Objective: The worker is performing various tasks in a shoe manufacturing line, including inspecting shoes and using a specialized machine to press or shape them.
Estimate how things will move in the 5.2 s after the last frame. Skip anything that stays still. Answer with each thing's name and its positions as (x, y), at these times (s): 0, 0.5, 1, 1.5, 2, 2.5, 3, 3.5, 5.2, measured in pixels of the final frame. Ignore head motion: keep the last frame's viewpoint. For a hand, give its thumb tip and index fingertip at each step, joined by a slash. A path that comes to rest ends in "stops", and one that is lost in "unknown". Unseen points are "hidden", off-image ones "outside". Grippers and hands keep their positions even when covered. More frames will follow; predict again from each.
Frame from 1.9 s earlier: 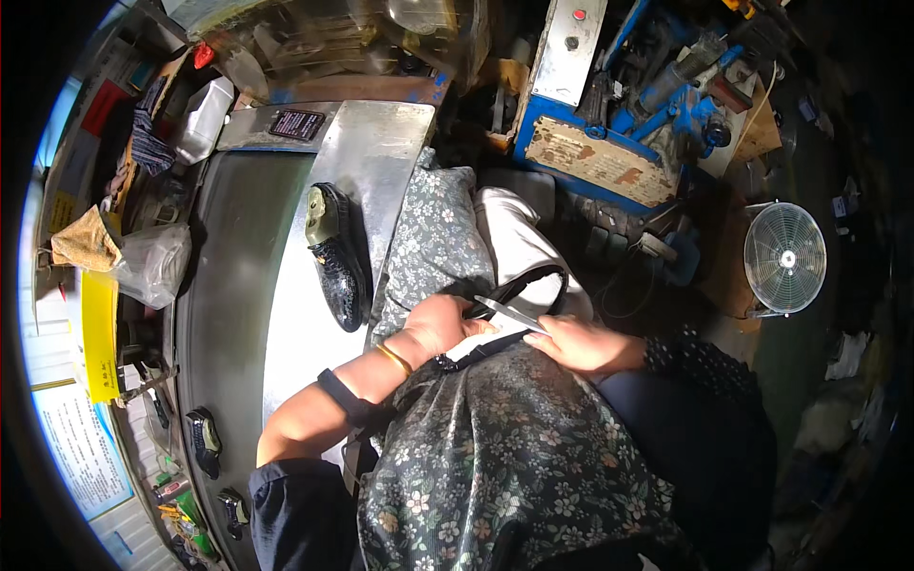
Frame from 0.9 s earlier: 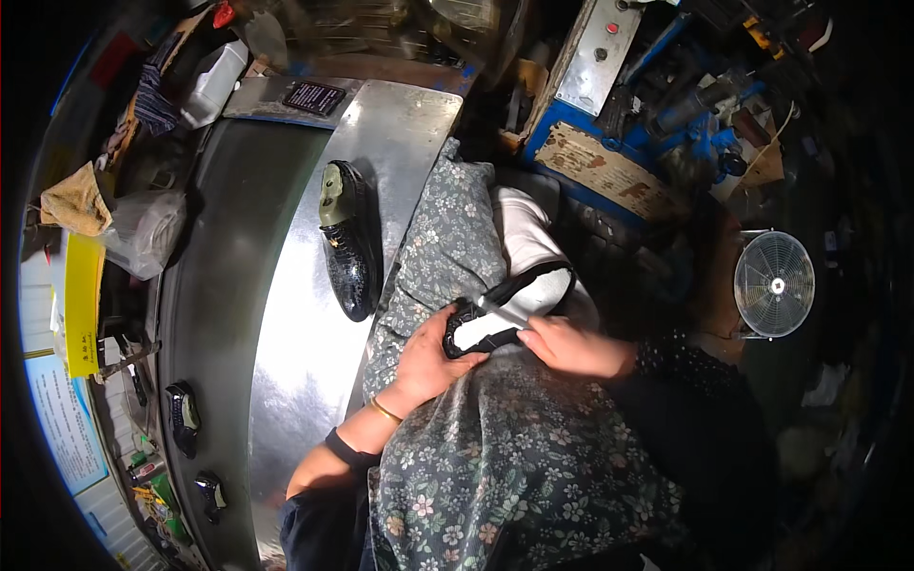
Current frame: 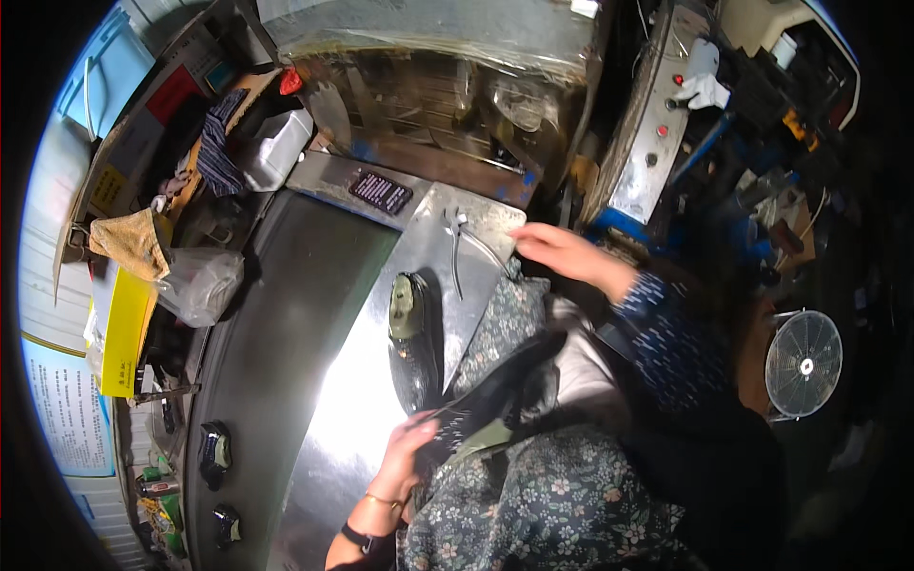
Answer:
black leather shoe on last: (493, 400) (480, 175) (474, 154) stops
black leather shoe on last: (414, 343) (410, 316) (466, 306) (817, 200) (801, 184) (807, 178) hidden hidden (807, 204)
black leather shoe on last: (214, 454) (214, 454) (214, 454) (214, 454) (214, 454) (214, 454) (214, 454) (218, 428) (551, 413)
left hand: (436, 423)/(445, 410) (438, 344)/(395, 309) (467, 340)/(427, 308) (493, 409)/(487, 390) (494, 394)/(492, 379) (498, 403)/(493, 387) (300, 445)/(282, 444) (216, 439)/(210, 436) (490, 350)/(509, 348)
right hand: (520, 251)/(510, 231) (479, 177)/(500, 146) (501, 351)/(494, 304) (791, 235)/(812, 205) (777, 210)/(792, 183) (784, 199)/(795, 175) unknown

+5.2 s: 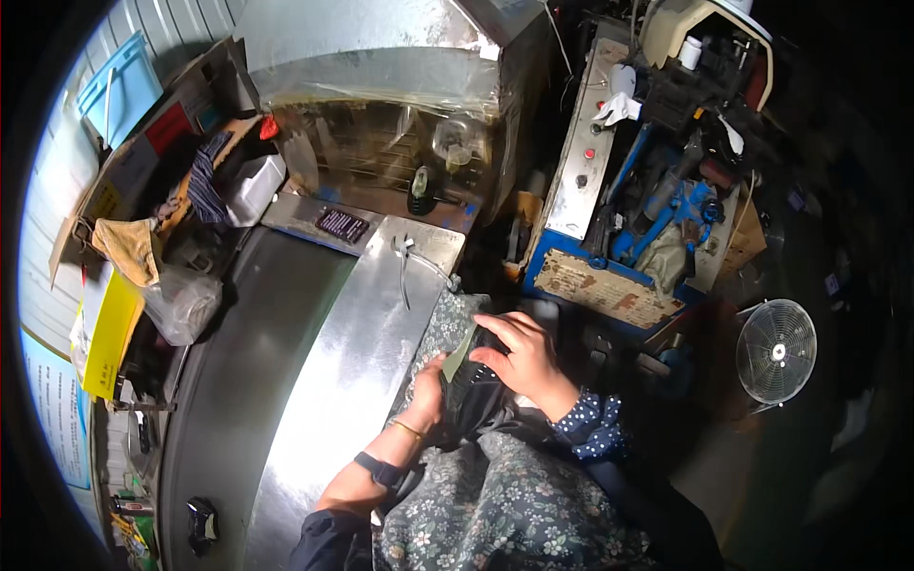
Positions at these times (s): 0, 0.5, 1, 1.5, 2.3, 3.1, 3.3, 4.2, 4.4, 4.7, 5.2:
black leather shoe on last: (725, 140) (725, 140) (725, 140) (725, 140) (725, 140) (725, 140) (725, 140) (725, 158) (725, 166) (605, 219) (488, 397)
black leather shoe on last: (474, 368) (485, 361) (476, 382) (462, 384) (467, 383) (450, 376) (455, 386) (368, 339) (371, 332) (367, 339) (367, 339)
left hand: (436, 350)/(455, 350) (473, 295)/(492, 313) (460, 341)/(453, 323) (451, 360)/(442, 338) (430, 343)/(440, 323) (400, 317)/(425, 321) (434, 316)/(431, 331) (389, 400)/(360, 369) (397, 399)/(368, 370) (460, 364)/(453, 343) (485, 395)/(477, 371)
right hand: (469, 359)/(478, 319) (488, 350)/(488, 312) (466, 365)/(465, 333) (488, 363)/(465, 374) (471, 380)/(477, 357) (462, 311)/(449, 333) (439, 309)/(445, 310) (693, 185)/(710, 165) (709, 197)/(729, 170) (601, 293)/(631, 245) (536, 367)/(508, 377)

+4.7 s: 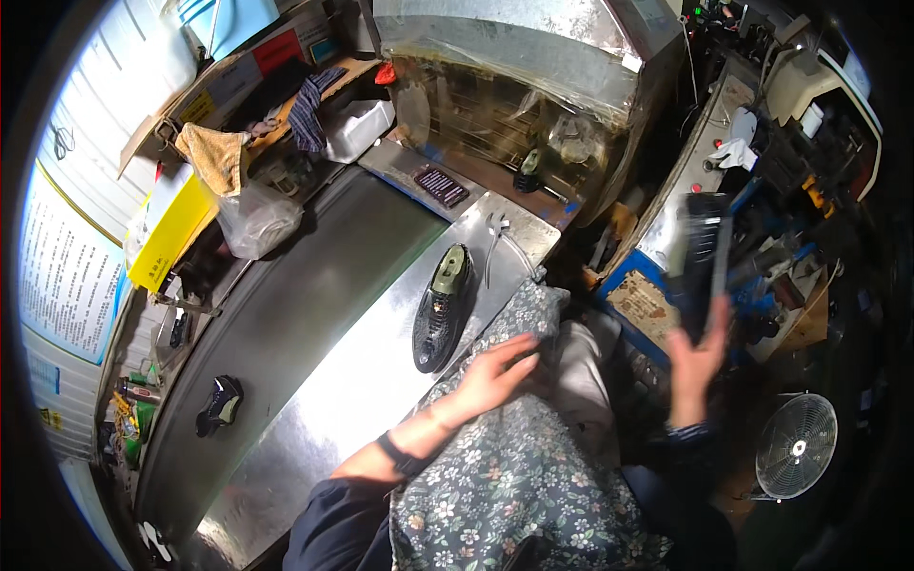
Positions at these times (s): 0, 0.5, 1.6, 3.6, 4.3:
black leather shoe on last: (703, 264) (541, 399) (498, 158) stops
black leather shoe on last: (443, 307) (443, 307) (481, 277) hidden hidden
black leather shoe on last: (219, 405) (219, 405) (219, 405) (219, 405) (237, 359)
left hand: (526, 358)/(524, 335) (539, 394)/(537, 369) (473, 281)/(458, 262) (280, 389)/(261, 386) (237, 382)/(217, 374)
right hand: (675, 333)/(716, 296) (594, 384)/(563, 384) (495, 319)/(509, 290) (771, 242)/(774, 226) (634, 419)/(633, 414)

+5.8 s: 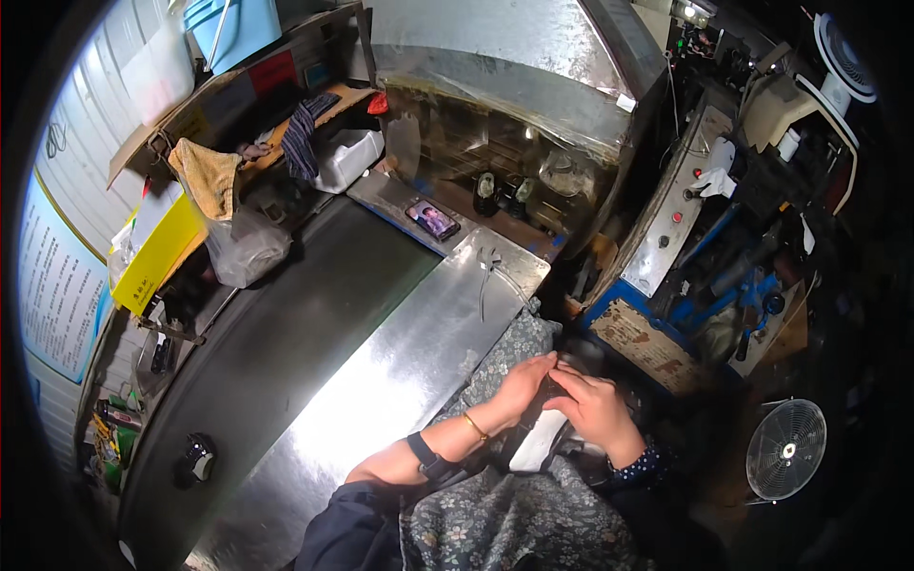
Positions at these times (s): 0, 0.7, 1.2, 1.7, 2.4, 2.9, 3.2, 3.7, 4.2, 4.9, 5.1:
black leather shoe on last: (803, 233) (803, 233) (803, 233) (803, 233) (803, 233) (803, 233) (803, 233) (817, 266) (522, 350) (543, 266) (506, 220)
black leather shoe on last: (540, 424) (517, 410) (527, 400) (506, 403) (498, 403) (495, 398) (434, 347) (436, 347) (431, 349) (427, 334) (424, 345)
left hand: (548, 353)/(564, 366) (519, 372)/(520, 349) (522, 365)/(519, 347) (473, 351)/(477, 353) (489, 322)/(474, 344) (482, 428)/(474, 400) (429, 387)/(406, 343) (443, 405)/(435, 374) (489, 305)/(514, 307) (428, 357)/(399, 331) (429, 340)/(403, 320)
right hand: (547, 406)/(556, 373) (544, 389)/(536, 383) (531, 383)/(535, 387) (508, 388)/(521, 377) (508, 320)/(512, 333) (503, 317)/(493, 329) (601, 301)/(602, 302) (770, 296)/(790, 274) (550, 421)/(587, 356) (560, 273)/(566, 257) (489, 275)/(493, 259)

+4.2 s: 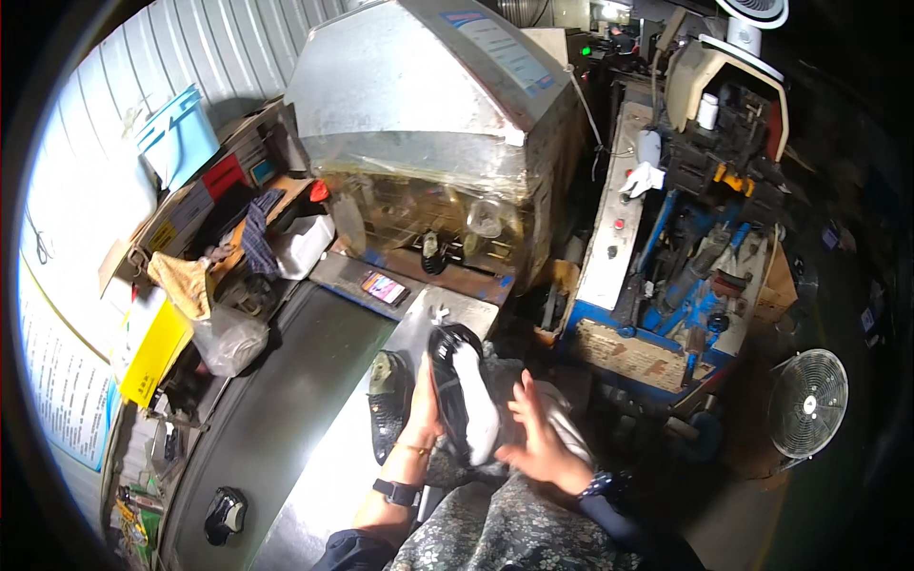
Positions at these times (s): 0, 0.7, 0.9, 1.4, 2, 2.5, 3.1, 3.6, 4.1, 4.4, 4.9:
black leather shoe on last: (466, 393) (487, 311) (449, 275) stops
black leather shoe on last: (388, 405) (389, 394) (392, 404) (585, 308) (740, 225) (738, 225) (729, 198) (732, 188) hidden hidden hidden
black leather shoe on last: (224, 515) (224, 515) (224, 515) (224, 515) (224, 515) (224, 515) (224, 515) (224, 515) (224, 515) (234, 492) (231, 458)
left hand: (432, 358)/(457, 355) (396, 413)/(367, 395) (395, 398)/(372, 385) (491, 433)/(485, 400) (458, 452)/(453, 442) (480, 453)/(479, 441) outside outside (345, 432)/(318, 401) (236, 501)/(232, 522) (248, 485)/(227, 492)
right hand: (497, 451)/(519, 387) (498, 314)/(504, 297) (438, 330)/(440, 314) (607, 362)/(614, 323) (731, 245)/(737, 225) (718, 253)/(728, 224) (730, 208)/(736, 189) (740, 195)/(752, 179) (546, 424)/(541, 417) (553, 417)/(549, 410) (552, 415)/(550, 410)

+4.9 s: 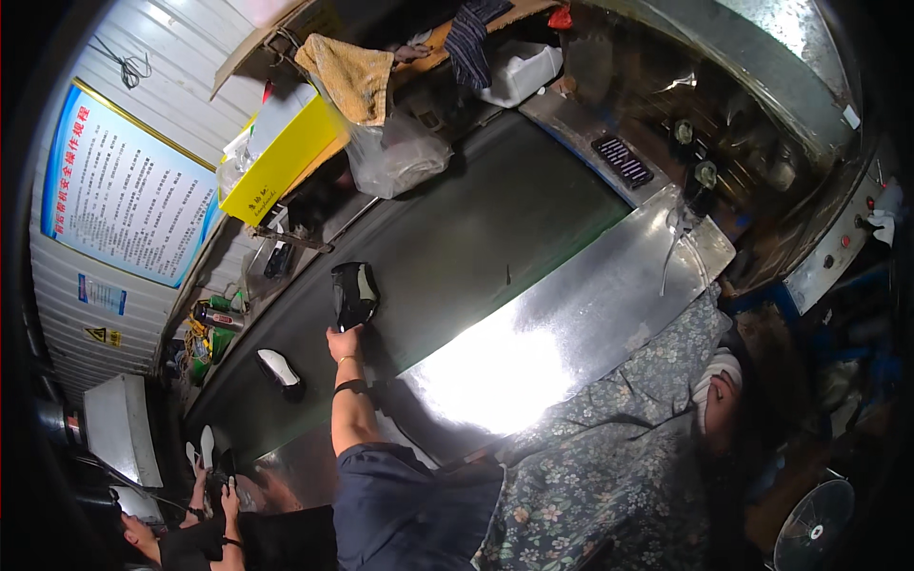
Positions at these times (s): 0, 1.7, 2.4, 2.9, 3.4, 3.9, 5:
black leather shoe on last: (353, 297) (687, 401) (675, 397) (674, 399) (657, 375) (657, 378) (615, 302)
left hand: (359, 326)/(329, 328) (707, 363)/(709, 332) (684, 371)/(687, 338) (679, 370)/(686, 335) (657, 347)/(636, 349) (673, 292)/(672, 311) (597, 387)/(574, 346)
right hand: (714, 388)/(715, 382) (684, 386)/(691, 373) (702, 377)/(668, 379) (679, 390)/(694, 370) (663, 380)/(684, 360) (705, 308)/(691, 314) unknown

